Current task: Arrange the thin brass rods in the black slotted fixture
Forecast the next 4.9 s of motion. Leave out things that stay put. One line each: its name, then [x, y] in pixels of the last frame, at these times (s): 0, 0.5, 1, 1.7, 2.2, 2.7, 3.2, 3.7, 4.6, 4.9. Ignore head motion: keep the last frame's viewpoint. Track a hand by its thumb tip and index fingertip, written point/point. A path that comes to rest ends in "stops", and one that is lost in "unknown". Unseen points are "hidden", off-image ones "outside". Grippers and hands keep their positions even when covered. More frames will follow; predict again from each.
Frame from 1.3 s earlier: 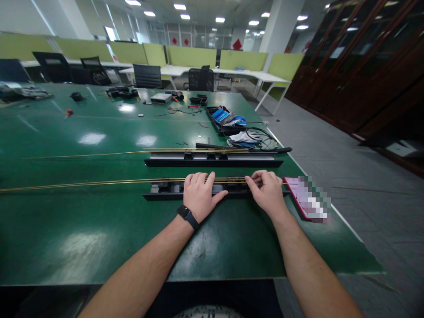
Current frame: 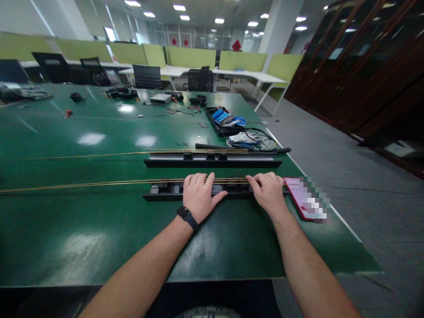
left hand: [225, 191]/[215, 175] [226, 191]/[214, 175] [225, 191]/[214, 175] [226, 191]/[215, 175] [225, 191]/[214, 174] [225, 191]/[214, 174] [225, 191]/[217, 173] [225, 191]/[220, 172] [226, 190]/[223, 172] [227, 191]/[227, 172]
right hand: [248, 177]/[252, 186] [246, 179]/[253, 186] [247, 178]/[252, 186] [248, 176]/[254, 187] [250, 176]/[256, 187] [248, 177]/[256, 187] [250, 176]/[258, 187] [248, 178]/[256, 188] [249, 179]/[258, 189] [253, 177]/[262, 188]

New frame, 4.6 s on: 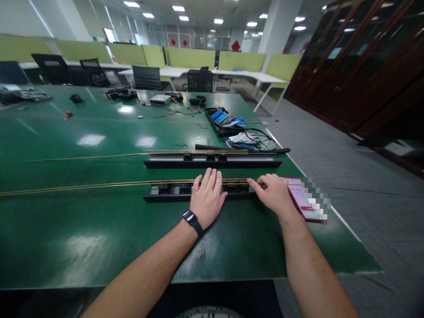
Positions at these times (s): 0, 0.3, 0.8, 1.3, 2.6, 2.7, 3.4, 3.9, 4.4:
thin brass rod: [295, 184] [297, 184] [297, 183] [297, 183] [298, 185] [298, 185] [300, 185] [316, 188] [289, 160]
left hand: [225, 191]/[222, 173] [226, 192]/[226, 173] [226, 191]/[227, 173] [227, 191]/[227, 174] [226, 192]/[228, 176] [226, 192]/[228, 176] [225, 192]/[229, 176] stops
right hand: [248, 180]/[257, 189] [252, 178]/[261, 189] [250, 179]/[262, 189] [248, 181]/[259, 190] [250, 181]/[262, 189] [249, 182]/[262, 189] [250, 182]/[264, 191] [266, 183]/[280, 193] [242, 155]/[251, 165]

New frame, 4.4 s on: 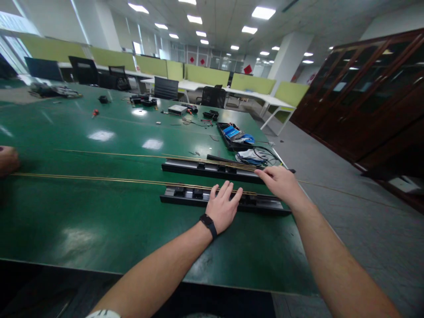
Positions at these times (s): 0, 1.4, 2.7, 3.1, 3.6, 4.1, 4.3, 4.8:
thin brass rod: [298, 180] [228, 180] [242, 181] stops
left hand: [236, 203]/[242, 190] [240, 207]/[242, 190] [236, 202]/[233, 187] [234, 203]/[228, 185] stops
right hand: [254, 170]/[261, 180] [178, 175]/[178, 174] [260, 183]/[259, 186] [253, 191]/[257, 200] [255, 191]/[256, 200] [257, 192]/[257, 199] [257, 191]/[258, 199] [258, 191]/[260, 201]

